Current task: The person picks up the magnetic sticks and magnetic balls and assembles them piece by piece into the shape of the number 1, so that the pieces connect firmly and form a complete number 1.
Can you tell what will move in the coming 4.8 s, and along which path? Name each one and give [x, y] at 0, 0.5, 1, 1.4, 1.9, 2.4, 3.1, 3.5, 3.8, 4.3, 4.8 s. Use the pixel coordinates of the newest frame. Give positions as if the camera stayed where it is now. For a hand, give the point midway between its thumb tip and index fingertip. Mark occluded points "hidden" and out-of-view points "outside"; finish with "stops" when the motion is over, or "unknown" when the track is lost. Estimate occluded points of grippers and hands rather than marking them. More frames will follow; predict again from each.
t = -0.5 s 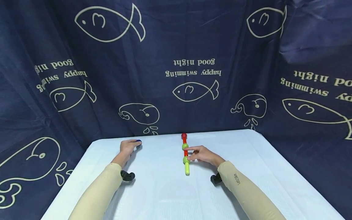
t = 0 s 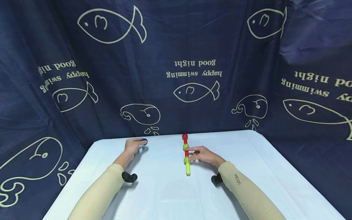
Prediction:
blue magnetic ball: [144, 142] [147, 144] [152, 146] [155, 148] [161, 157] [166, 160] [174, 166] [179, 171] [182, 174] stops
left hand: [145, 141] [148, 143] [152, 145] [156, 148] [162, 156] [168, 160] [176, 166] [180, 171] [184, 174] [185, 179] [185, 179]

